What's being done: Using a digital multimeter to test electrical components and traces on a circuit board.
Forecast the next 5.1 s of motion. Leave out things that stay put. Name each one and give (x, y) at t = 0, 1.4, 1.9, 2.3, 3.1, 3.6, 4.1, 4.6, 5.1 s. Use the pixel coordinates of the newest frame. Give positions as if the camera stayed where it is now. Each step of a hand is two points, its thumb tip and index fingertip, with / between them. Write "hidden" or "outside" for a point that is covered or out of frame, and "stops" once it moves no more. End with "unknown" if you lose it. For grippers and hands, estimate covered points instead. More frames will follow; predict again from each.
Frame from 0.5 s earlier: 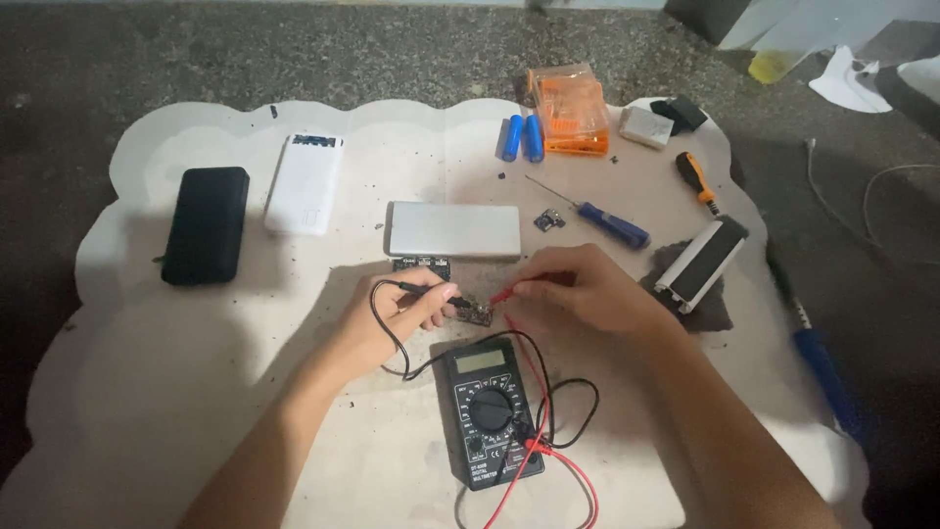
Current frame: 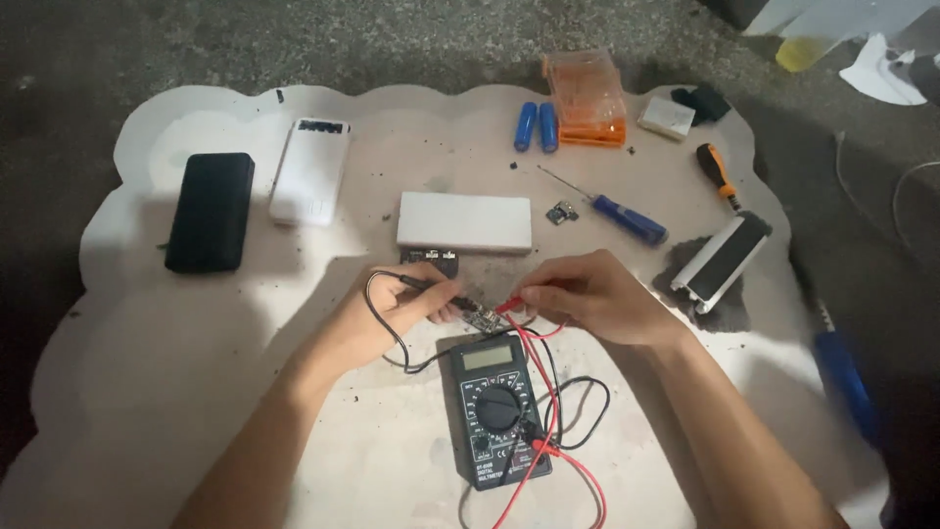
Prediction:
black multimeter probe: (438, 291) (436, 294) (434, 293) (434, 292) (430, 288) (432, 282) (428, 293) (413, 291) (416, 294)
red multimeter probe: (529, 298) (530, 297) (529, 294) (530, 294) (529, 289) (531, 281) (512, 308) (506, 319) (504, 322)
small circuit board with wires: (483, 319) (483, 316) (483, 314) (482, 314) (478, 305) (483, 288) (479, 304) (483, 320) (481, 322)
left hand: (456, 287)/(458, 305) (454, 291)/(456, 309) (454, 291)/(456, 305) (451, 290)/(454, 304) (449, 286)/(454, 297) (451, 279)/(462, 277) (443, 298)/(457, 293) (431, 286)/(435, 302) (429, 292)/(433, 304)
right hand: (525, 298)/(511, 299) (524, 293)/(514, 299) (526, 289)/(513, 294) (528, 288)/(515, 294) (527, 285)/(513, 290) (526, 282)/(514, 274) (514, 320)/(509, 321) (502, 338)/(508, 340) (499, 336)/(505, 338)

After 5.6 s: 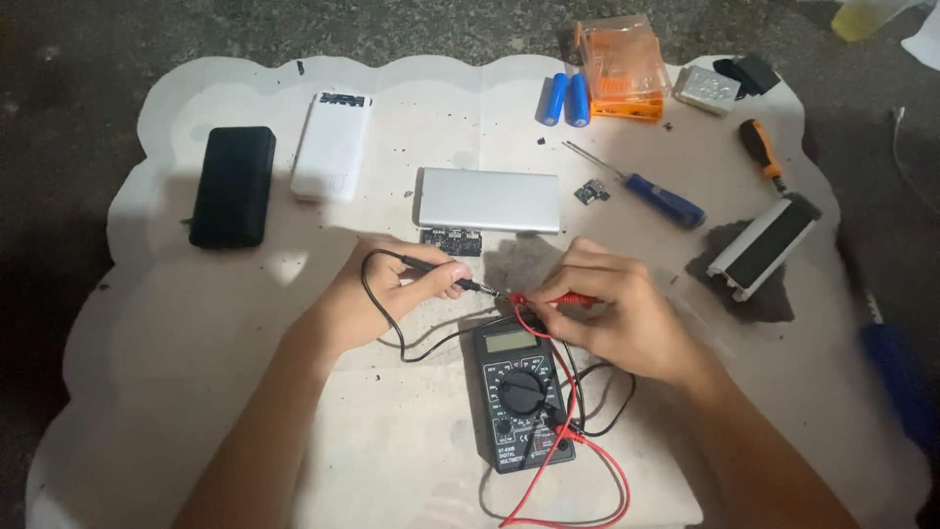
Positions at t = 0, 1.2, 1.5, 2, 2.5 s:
right hand: (529, 307)/(532, 309) (540, 297)/(529, 291) stops

